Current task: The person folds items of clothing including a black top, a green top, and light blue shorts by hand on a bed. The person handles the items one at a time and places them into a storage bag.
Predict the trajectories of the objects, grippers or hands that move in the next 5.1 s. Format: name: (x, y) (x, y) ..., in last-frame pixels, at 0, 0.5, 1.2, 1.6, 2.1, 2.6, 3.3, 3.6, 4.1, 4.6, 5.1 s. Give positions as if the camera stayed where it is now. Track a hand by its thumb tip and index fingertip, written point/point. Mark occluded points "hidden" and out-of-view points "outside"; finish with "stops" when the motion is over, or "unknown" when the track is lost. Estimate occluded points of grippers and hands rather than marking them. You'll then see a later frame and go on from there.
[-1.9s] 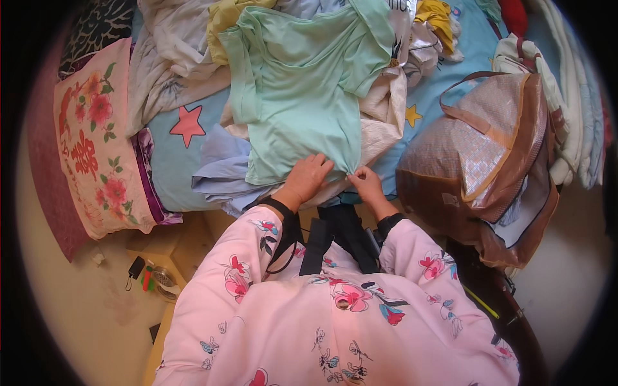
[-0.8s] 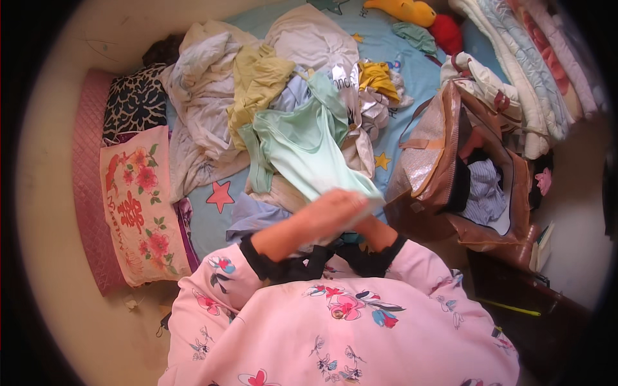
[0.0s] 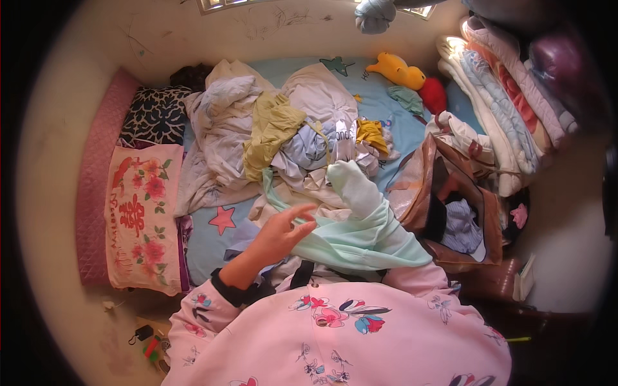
mint green long-sleeved top: (365, 232) (361, 231) (365, 233) (359, 242) (363, 234) (364, 226) (371, 217) (364, 221) (371, 214) (366, 214) (362, 221)
left hand: (311, 225)/(312, 216) (351, 292)/(336, 285) (338, 221)/(335, 195) (330, 221)/(330, 214) (334, 235)/(326, 230) (358, 289)/(344, 279) (355, 204)/(346, 190) (349, 209)/(344, 201) (347, 225)/(351, 222) (331, 225)/(336, 217) (343, 242)/(336, 223)
right hand: (331, 182)/(326, 170) (343, 194)/(340, 174) (332, 187)/(328, 171) (329, 199)/(322, 184) (339, 186)/(333, 172) (337, 185)/(329, 171) (349, 160)/(339, 148) (343, 162)/(333, 153) (349, 156)/(338, 148) (333, 159)/(321, 152) (336, 176)/(323, 172)

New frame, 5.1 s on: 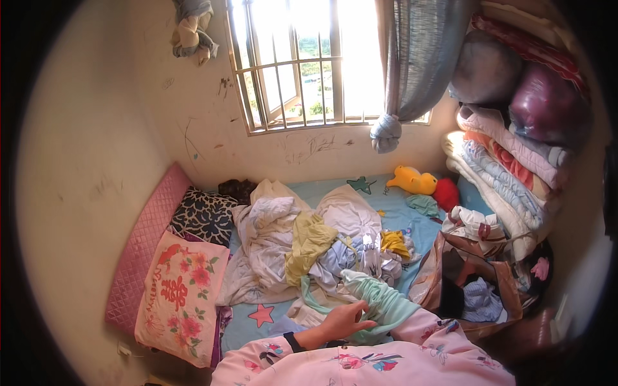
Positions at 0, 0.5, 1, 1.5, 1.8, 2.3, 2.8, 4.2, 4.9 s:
mint green long-sleeved top: (381, 304) (349, 316) (328, 268) (300, 293) (323, 295) (335, 282) (350, 283) (376, 292) (365, 296)
left hand: (367, 320)/(361, 308) (264, 295)/(265, 295) (186, 273)/(195, 269) (294, 265)/(305, 274) (310, 288)/(309, 279) (327, 293)/(328, 284) (297, 279)/(310, 277) (350, 302)/(350, 296) (349, 282)/(346, 274)
right hand: (359, 272)/(350, 271) (359, 276)/(348, 278) (483, 194)/(475, 194) (311, 300)/(301, 269) (321, 269)/(313, 273) (340, 256)/(324, 254) (399, 246)/(393, 244) (369, 286)/(364, 278) unknown

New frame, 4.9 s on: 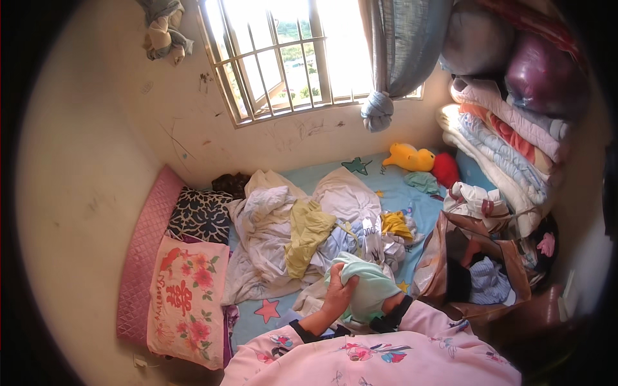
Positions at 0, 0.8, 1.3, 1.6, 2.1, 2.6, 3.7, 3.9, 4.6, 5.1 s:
mint green long-sleeved top: (367, 287) (373, 279) (367, 283) (369, 280) (373, 278) (372, 285) (387, 279) (380, 276) (374, 283) (380, 285)
left hand: (349, 274)/(346, 265) (362, 295)/(362, 284) (359, 291)/(356, 272) (356, 290)/(357, 279) (363, 303)/(369, 292) (359, 283)/(360, 276) (377, 298)/(377, 279) (371, 287)/(370, 269) (364, 295)/(367, 289) (364, 295)/(368, 288)

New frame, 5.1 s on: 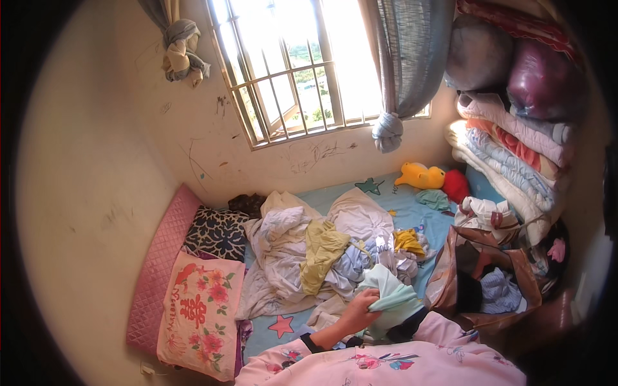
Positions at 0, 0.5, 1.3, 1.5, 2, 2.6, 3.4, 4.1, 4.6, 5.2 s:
mint green long-sleeved top: (391, 297) (390, 294) (351, 305) (340, 281) (345, 302) (339, 315) (337, 300) (349, 327) (338, 317) (329, 300)
left hand: (375, 306)/(379, 300) (382, 302)/(384, 293) (267, 268)/(275, 268) (217, 281)/(221, 281) (323, 310)/(318, 292) (313, 286)/(334, 284) (295, 276)/(315, 265) (347, 316)/(347, 304) (316, 290)/(323, 288) (262, 280)/(267, 278)
right hand: (379, 297)/(371, 293) (383, 299)/(375, 295) (389, 288)/(382, 285) (466, 220)/(461, 217) (365, 258)/(360, 247) (346, 308)/(334, 290) (360, 287)/(353, 288) (342, 309)/(344, 305) (355, 314)/(354, 305) (393, 276)/(391, 270)

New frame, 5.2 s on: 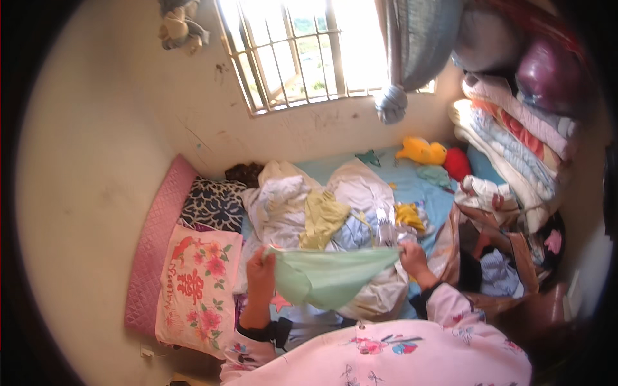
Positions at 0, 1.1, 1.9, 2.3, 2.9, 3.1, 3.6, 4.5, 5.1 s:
mint green long-sleeved top: (330, 274) (322, 269) (319, 280) (349, 269) (360, 280) (371, 285) (376, 291) (370, 287) (364, 280)
left hand: (263, 253)/(268, 251) (225, 240)/(232, 239) (240, 251)/(247, 254) (256, 244)/(260, 245) (283, 263)/(288, 254) (294, 284)/(300, 275) (301, 308)/(305, 304) (302, 285)/(300, 282) (294, 275)/(293, 267)
right hand: (393, 251)/(391, 245) (399, 234)/(397, 234) (396, 243)/(393, 240) (436, 216)/(432, 209) (441, 224)/(437, 218) (442, 227)/(438, 221) (448, 226)/(444, 224) (452, 226)/(448, 223) (445, 226)/(440, 223)

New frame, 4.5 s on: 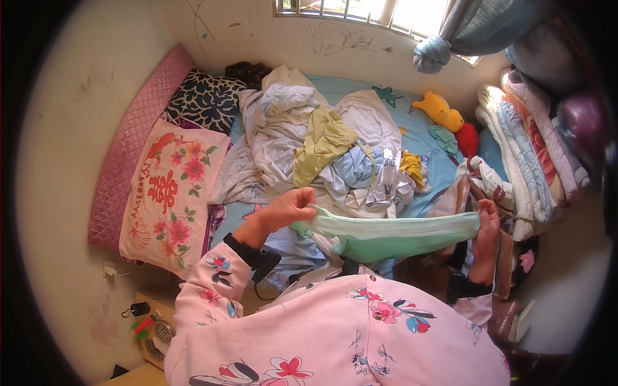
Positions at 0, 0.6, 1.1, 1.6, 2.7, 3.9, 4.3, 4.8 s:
mint green long-sleeved top: (386, 236) (382, 227) (347, 190) (360, 206) (352, 189) (326, 243) (328, 241) (330, 236)
left hand: (310, 214)/(307, 209) (299, 198)/(300, 188) (271, 115)/(272, 105) (271, 196)/(282, 170) (268, 123)/(271, 127) (263, 280)/(263, 280) (266, 253)/(265, 249) (278, 220)/(282, 201)
right hand: (478, 205)/(475, 200) (474, 203)/(471, 197) (443, 206)/(447, 179) (450, 192)/(450, 187) (440, 161)/(435, 159) (368, 294)/(364, 289) (385, 223)/(386, 220) (393, 185)/(401, 182)

